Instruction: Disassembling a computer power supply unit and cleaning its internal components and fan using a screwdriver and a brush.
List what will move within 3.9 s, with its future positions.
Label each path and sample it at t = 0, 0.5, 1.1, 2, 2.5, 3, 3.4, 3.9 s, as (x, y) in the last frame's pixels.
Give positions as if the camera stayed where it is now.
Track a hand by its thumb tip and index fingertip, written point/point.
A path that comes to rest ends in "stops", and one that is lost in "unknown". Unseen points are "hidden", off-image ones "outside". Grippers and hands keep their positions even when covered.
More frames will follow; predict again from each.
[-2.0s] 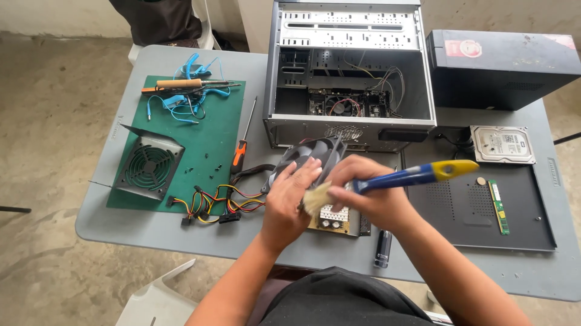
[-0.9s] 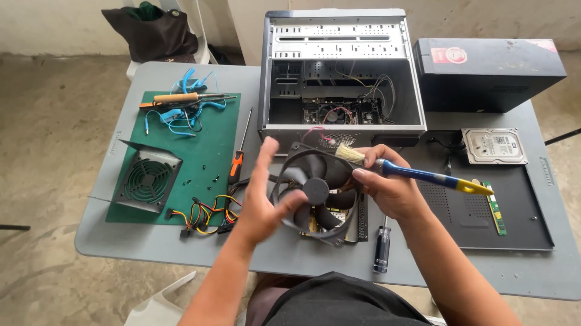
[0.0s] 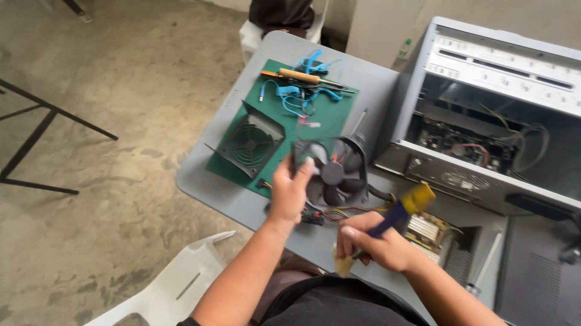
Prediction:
black cooling fan: (332, 172) (245, 142) stops
paintbrush with blue and yellow handle: (385, 226) (458, 275) (509, 290) (482, 237) (466, 227) (464, 217) (452, 234) (477, 243)
left hand: (309, 160)/(310, 153) (235, 131)/(235, 127) (344, 175)/(352, 165) (421, 249)/(434, 217) (414, 243)/(423, 208) (416, 240)/(423, 209) (415, 235)/(419, 208) (406, 229)/(415, 207)
right hand: (343, 228)/(351, 255) (436, 252)/(427, 262) (497, 269)/(486, 264) (465, 222)/(472, 234) (445, 229)/(454, 238) (450, 204)/(454, 217) (431, 220)/(428, 234) (476, 231)/(469, 231)

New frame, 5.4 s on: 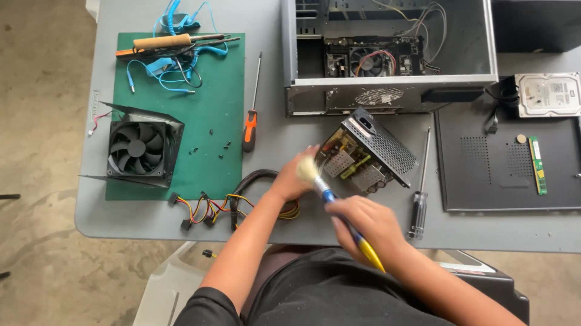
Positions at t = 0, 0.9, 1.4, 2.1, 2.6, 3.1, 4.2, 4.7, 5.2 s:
paintbrush with blue and yellow handle: (339, 212) (330, 167) (341, 194) (370, 200) (371, 216) (384, 160) (363, 181) (388, 177) (432, 175)
open power supply unit with circuit board and cables: (363, 156) (360, 152) (360, 153) (362, 154) (350, 162) (335, 168) (333, 184) (334, 184) (327, 189)
left hand: (321, 186)/(319, 146) (328, 188)/(304, 139) (327, 187)/(307, 141) (330, 182)/(317, 146) (318, 185)/(308, 171) (314, 173)/(307, 142) (330, 175)/(320, 153) (324, 176)/(313, 153) (302, 191)/(293, 171)
right hand: (335, 218)/(329, 213) (325, 161)/(328, 165) (333, 198)/(343, 197) (359, 200)/(366, 199) (367, 210)/(362, 217) (381, 151)/(384, 157) (355, 187)/(353, 193) (389, 170)/(385, 177) (426, 184)/(423, 174)

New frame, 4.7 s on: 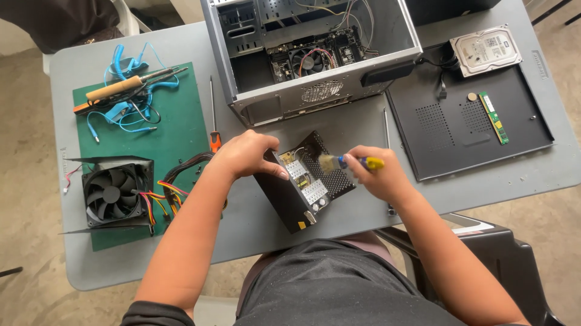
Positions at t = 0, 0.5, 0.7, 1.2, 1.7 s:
paintbrush with blue and yellow handle: (350, 163) (393, 150) (382, 165) stops
left hand: (286, 178)/(272, 159) (274, 196)/(261, 180) (279, 192)/(269, 177) (236, 186)/(227, 176) (191, 209)/(198, 207)
right hand: (347, 156)/(346, 164) (389, 160)/(382, 152) (387, 177)/(373, 165) (385, 187)/(405, 176) (390, 184)/(403, 182)

